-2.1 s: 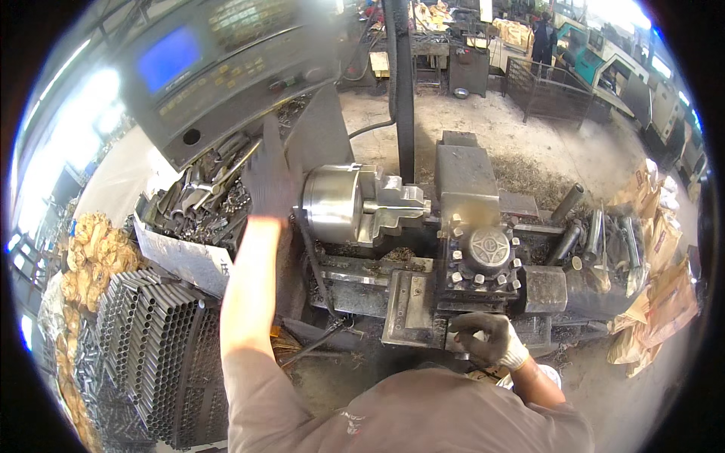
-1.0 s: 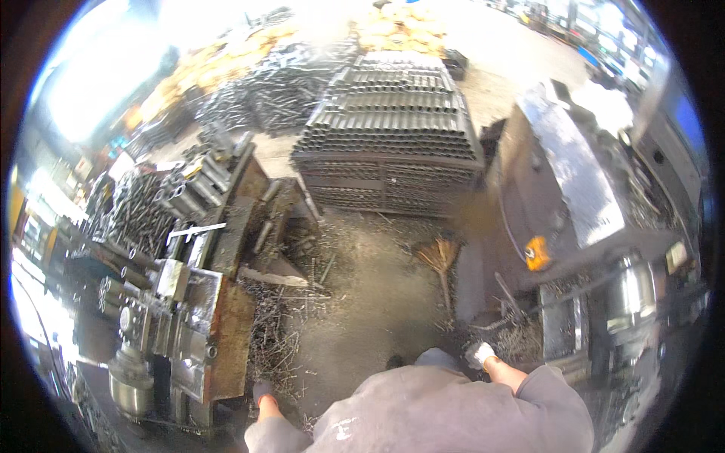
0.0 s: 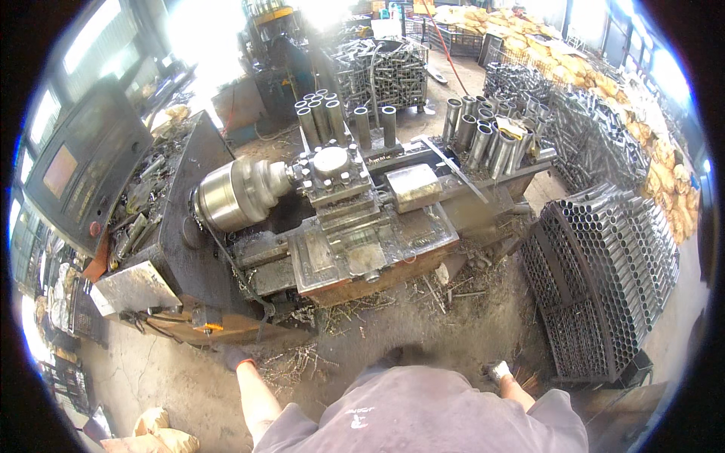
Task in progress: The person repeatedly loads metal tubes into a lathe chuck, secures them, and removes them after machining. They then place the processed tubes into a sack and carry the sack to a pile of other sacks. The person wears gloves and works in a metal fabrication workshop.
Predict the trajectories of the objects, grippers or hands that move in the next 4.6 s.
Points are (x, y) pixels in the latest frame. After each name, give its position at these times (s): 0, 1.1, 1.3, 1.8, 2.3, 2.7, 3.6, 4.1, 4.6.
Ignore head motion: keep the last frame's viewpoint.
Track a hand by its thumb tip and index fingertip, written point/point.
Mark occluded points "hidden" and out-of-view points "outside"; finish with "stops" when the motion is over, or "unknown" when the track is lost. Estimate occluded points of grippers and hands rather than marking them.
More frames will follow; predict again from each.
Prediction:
short steel tube: hidden hidden (677, 241) (672, 247) (667, 262) (595, 245) (296, 239) (308, 237) (304, 234)
short steel tube: hidden hidden (675, 237) (670, 242) (663, 263) (590, 267) (368, 241) (364, 234) (364, 234)
left hand: (216, 341)/(219, 343) (483, 287)/(477, 271) (580, 253)/(587, 240) (609, 253)/(611, 240) (611, 252)/(614, 239) (567, 271)/(574, 261) (316, 250)/(304, 245) (334, 253)/(318, 237) (290, 310)/(271, 299)
right hand: (487, 372)/(485, 371) (602, 282)/(605, 279) (646, 265)/(653, 266) (664, 254)/(670, 254) (660, 279)/(660, 279) (577, 280)/(570, 270) (364, 262)/(357, 245) (339, 176)/(337, 159) (304, 165)/(297, 166)

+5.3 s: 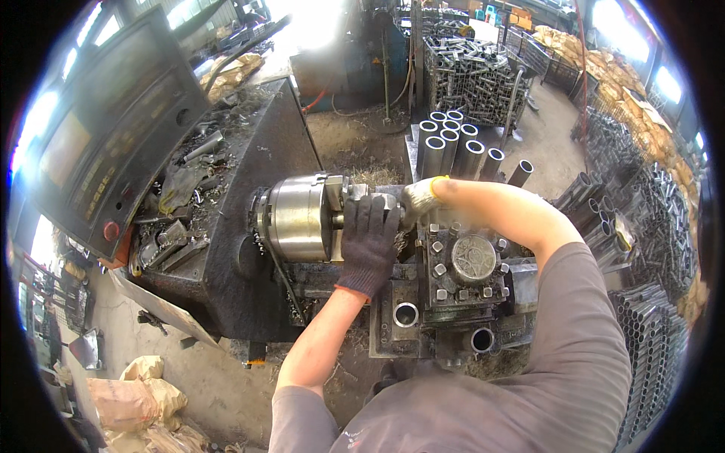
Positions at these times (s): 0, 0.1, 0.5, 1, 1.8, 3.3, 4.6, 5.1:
short steel tube: (406, 316) (406, 316) (406, 316) (406, 316) (431, 196) (391, 214) hidden hidden
short steel tube: (397, 212) (400, 213) (415, 216) (445, 218) hidden (502, 194) (368, 446) outside
left hand: (394, 237)/(396, 208) (404, 226)/(404, 200) (407, 220)/(402, 199) (403, 238)/(399, 210) (395, 277)/(382, 265) (184, 314)/(164, 306) outside outside
right hand: (409, 227)/(410, 222) (405, 230)/(400, 225) (434, 229)/(421, 231) (471, 224)/(467, 213) (467, 200)/(465, 184) (497, 194)/(503, 185) outside/(360, 447) outside

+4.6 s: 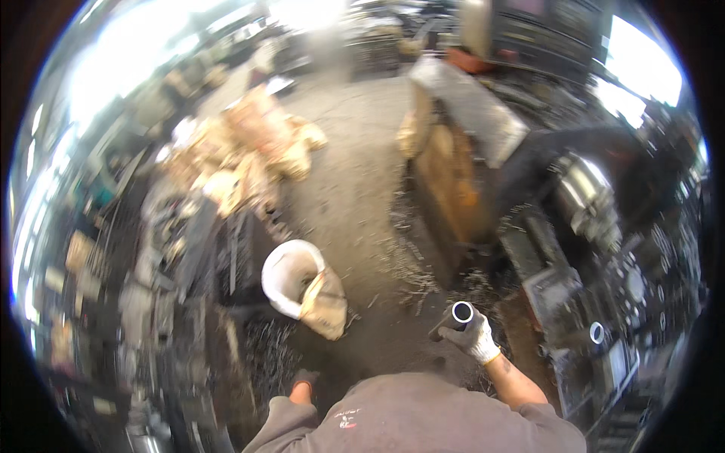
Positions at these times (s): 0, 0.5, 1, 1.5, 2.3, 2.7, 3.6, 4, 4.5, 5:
short steel tube: (458, 317) (247, 359) (183, 369) (175, 370) stops
short steel tube: hidden hidden (137, 401) (137, 401) (137, 401) (137, 401) (137, 401) (137, 401) (138, 386) (140, 372)
tangle of metal shavings: hidden hidden (143, 389) (143, 389) (143, 389) (129, 395) hidden hidden hidden hidden
left hand: (321, 374)/(312, 373) (322, 428)/(324, 430) outside outside outside (337, 443)/(337, 445) (230, 450)/outside (150, 439)/(138, 440) (152, 394)/(133, 391) (155, 397)/(142, 394)
right hand: (440, 331)/(449, 313) (260, 374)/(253, 357) (194, 377)/(183, 367) (125, 364)/(124, 365) (136, 348)/(135, 349) (120, 383)/(126, 390) (157, 332)/(158, 325) (137, 363)/(137, 366) (156, 389)/(158, 388) (154, 353)/(153, 350)

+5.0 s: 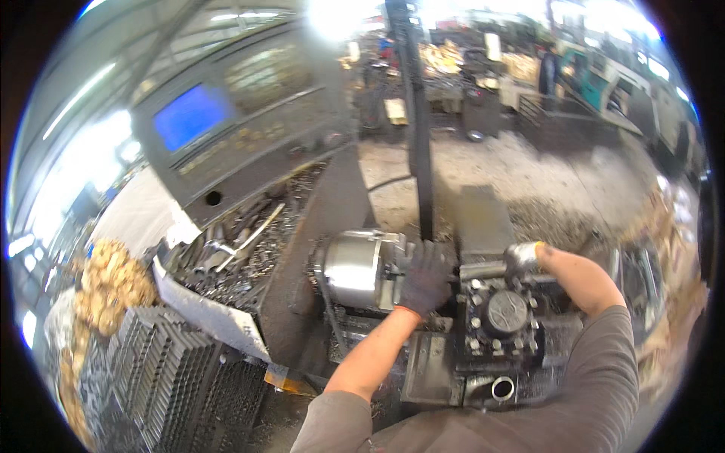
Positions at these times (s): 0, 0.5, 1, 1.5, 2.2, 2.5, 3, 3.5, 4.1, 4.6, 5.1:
short steel tube: (495, 391) (495, 391) (496, 376) (465, 271) (436, 271) (436, 271) (436, 271) hidden hidden hidden hidden
short steel tube: (484, 271) (577, 412) hidden hidden hidden hidden hidden hidden hidden hidden hidden
left hand: (446, 286)/(447, 260) (447, 281)/(447, 253) (402, 352)/(396, 336) (266, 387)/(280, 384) (269, 389)/(269, 387) (307, 291)/(283, 273) (333, 198)/(301, 172) outside outside outside unknown
right hand: (505, 279)/(509, 275) (564, 420)/(570, 420) (483, 388)/(485, 358) (497, 279)/(498, 273) (485, 278)/(478, 245) (519, 370)/(511, 358) (500, 397)/(494, 384) (387, 443)/(377, 441) (389, 403)/(390, 400) outside outside

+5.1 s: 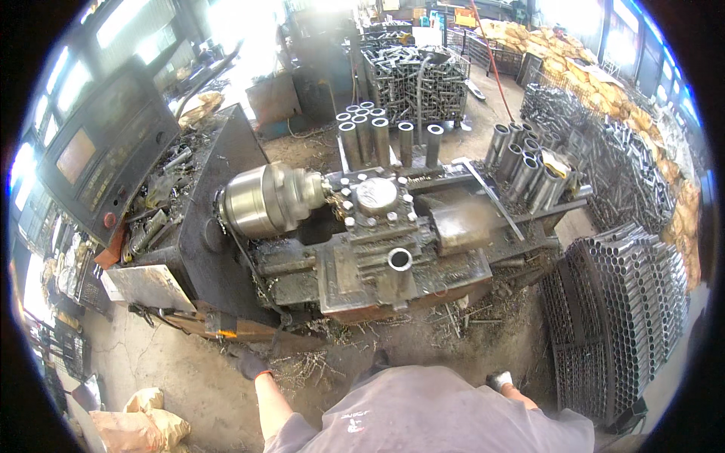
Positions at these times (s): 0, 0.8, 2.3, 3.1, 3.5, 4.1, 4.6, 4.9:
short steel tube: (322, 187) hidden (335, 193) (368, 167) (368, 167) hidden hidden hidden
short steel tube: (400, 271) (400, 271) (400, 271) (400, 271) (408, 283) (354, 174) (348, 193) (322, 189)
left hand: (230, 348)/(230, 350) (327, 377)/(319, 377) (335, 389)/(332, 391) (313, 385)/(310, 386) (323, 374)/(321, 375) (304, 362)/(305, 364) (217, 358)/(231, 361) (214, 358)/(225, 361)
right hand: (488, 380)/(488, 378) (345, 213)/(329, 206) (348, 202)/(347, 196) (418, 193)/(410, 185) (394, 289)/(399, 266) (384, 170)/(383, 164) (370, 200)/(374, 192) (329, 198)/(318, 185)

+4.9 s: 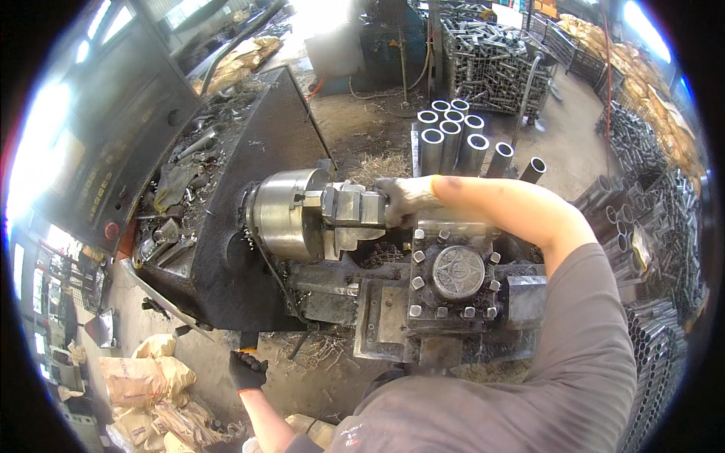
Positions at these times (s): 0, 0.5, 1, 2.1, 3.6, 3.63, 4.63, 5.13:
short steel tube: hidden (475, 202) (566, 258) outside outside stops
left hand: (230, 352)/(242, 358) (208, 345)/(191, 341) (151, 194)/(124, 182) outside outside outside outside outside
right hand: (390, 223)/(377, 197) (490, 212)/(488, 196) (554, 261)/(561, 249) outside unknown

